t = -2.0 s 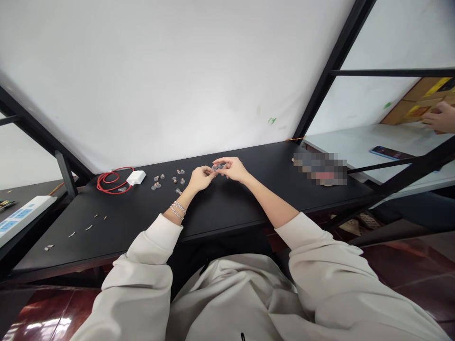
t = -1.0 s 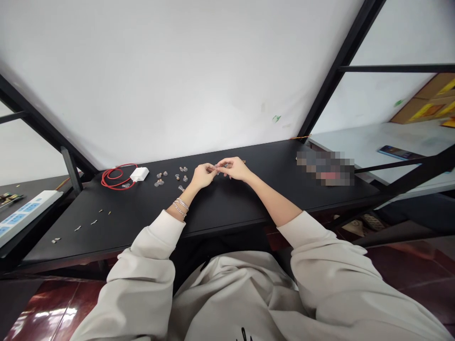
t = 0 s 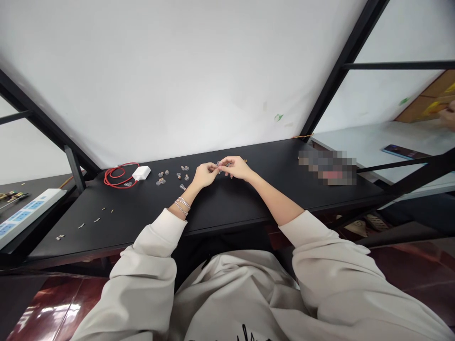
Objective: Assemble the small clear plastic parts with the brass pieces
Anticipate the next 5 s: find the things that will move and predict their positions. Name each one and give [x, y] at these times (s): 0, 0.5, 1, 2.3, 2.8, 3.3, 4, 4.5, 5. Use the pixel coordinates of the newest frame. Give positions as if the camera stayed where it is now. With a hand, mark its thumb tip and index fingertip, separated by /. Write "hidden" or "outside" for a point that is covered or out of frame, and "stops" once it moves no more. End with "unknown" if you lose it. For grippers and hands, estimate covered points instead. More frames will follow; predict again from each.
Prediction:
small clear plastic part: [218, 167] [232, 151] [223, 170] hidden hidden hidden hidden hidden hidden
left hand: [221, 169]/[219, 171] [213, 166]/[212, 168] [198, 162]/[198, 163] [161, 174]/[158, 173] [162, 175]/[159, 174] [178, 176]/[178, 175] [186, 178]/[184, 177] [187, 191]/[186, 189] [186, 184]/[187, 184]
right hand: [216, 169]/[219, 167] [226, 154]/[233, 155] [224, 173]/[227, 170] stops

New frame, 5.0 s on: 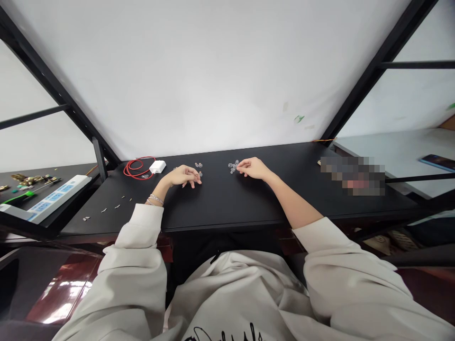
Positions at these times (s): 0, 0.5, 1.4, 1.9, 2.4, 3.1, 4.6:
small clear plastic part: [199, 181] [202, 176] [236, 167] [233, 168] [233, 168] [232, 170] [231, 173]
left hand: [199, 180]/[199, 181] [201, 178]/[203, 177] [236, 169]/[232, 168] [233, 170]/[230, 167] [233, 170]/[230, 167] [232, 170]/[232, 172] [231, 174]/[230, 175]

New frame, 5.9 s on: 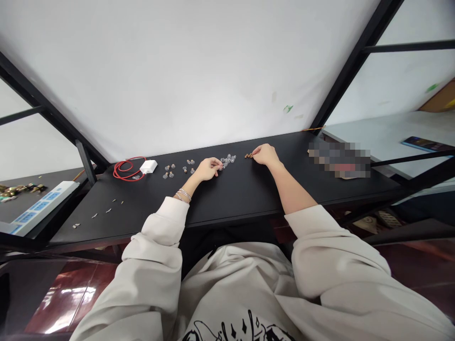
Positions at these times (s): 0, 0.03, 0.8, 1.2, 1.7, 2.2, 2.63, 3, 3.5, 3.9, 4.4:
right hand: [254, 158]/[252, 155] [254, 158]/[252, 155] [225, 169]/[226, 166] [225, 171]/[224, 168] [223, 168]/[225, 164] stops

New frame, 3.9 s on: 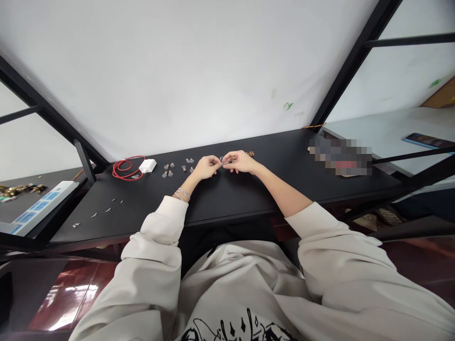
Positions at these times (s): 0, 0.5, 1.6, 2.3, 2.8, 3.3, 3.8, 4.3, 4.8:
small clear plastic part: [184, 169] [184, 169] [184, 169] [184, 169] [184, 169] [185, 168] [185, 169] [186, 168] [195, 167]
left hand: [222, 165]/[220, 166] [223, 166]/[221, 165] [194, 158]/[194, 157] [181, 159]/[180, 159] [182, 168]/[184, 164] [183, 171]/[185, 168] [185, 171]/[186, 168] [186, 171]/[185, 169] [198, 166]/[197, 167]
right hand: [222, 168]/[223, 163] [222, 167]/[223, 164] [227, 161]/[229, 159] [232, 156]/[231, 158] stops

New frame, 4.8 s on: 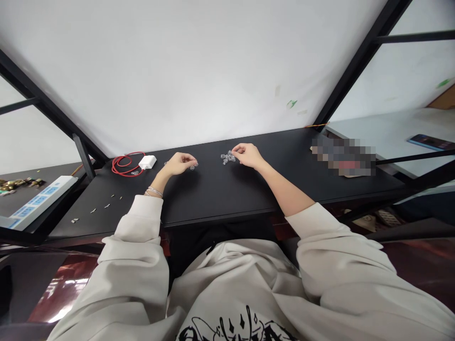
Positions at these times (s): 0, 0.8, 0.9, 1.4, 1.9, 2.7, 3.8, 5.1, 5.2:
small clear plastic part: [196, 164] [208, 170] [209, 170] [209, 170] [212, 167] [216, 165] [216, 172] stops
left hand: [198, 163]/[197, 165] [209, 171]/[208, 169] [209, 173]/[208, 169] [210, 174]/[210, 170] [213, 169]/[213, 172] [210, 173]/[212, 170] [215, 174]/[216, 175] stops
right hand: [232, 154]/[232, 154] [226, 157]/[228, 159] [226, 157]/[228, 159] [225, 158]/[228, 159] [214, 164]/[215, 163] [217, 167]/[220, 163] [215, 173]/[218, 171] [218, 168]/[223, 165] [219, 168]/[223, 164]

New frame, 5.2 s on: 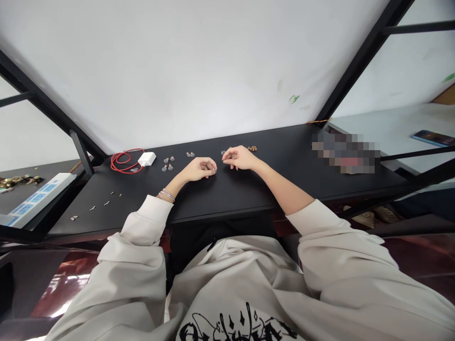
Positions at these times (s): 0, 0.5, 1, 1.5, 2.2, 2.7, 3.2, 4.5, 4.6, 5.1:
small clear plastic part: [215, 170] [214, 170] [214, 170] [214, 167] [212, 159] [212, 163] [221, 173] [223, 162] stops
small brass piece: [223, 161] [241, 141] [257, 143] [259, 146] [257, 147] [256, 147] [256, 147] hidden hidden hidden
left hand: [217, 174]/[216, 170] [217, 174]/[215, 170] [217, 172]/[214, 168] [217, 167]/[215, 167] [215, 163]/[211, 159] [215, 165]/[209, 165] [215, 165]/[208, 165] [225, 166]/[221, 160] stops
right hand: [220, 165]/[224, 161] [237, 144]/[240, 143] [258, 143]/[257, 142] [262, 146]/[259, 143] [260, 148]/[256, 147] [260, 150]/[255, 147] [258, 148]/[256, 146] [224, 164]/[225, 162] stops

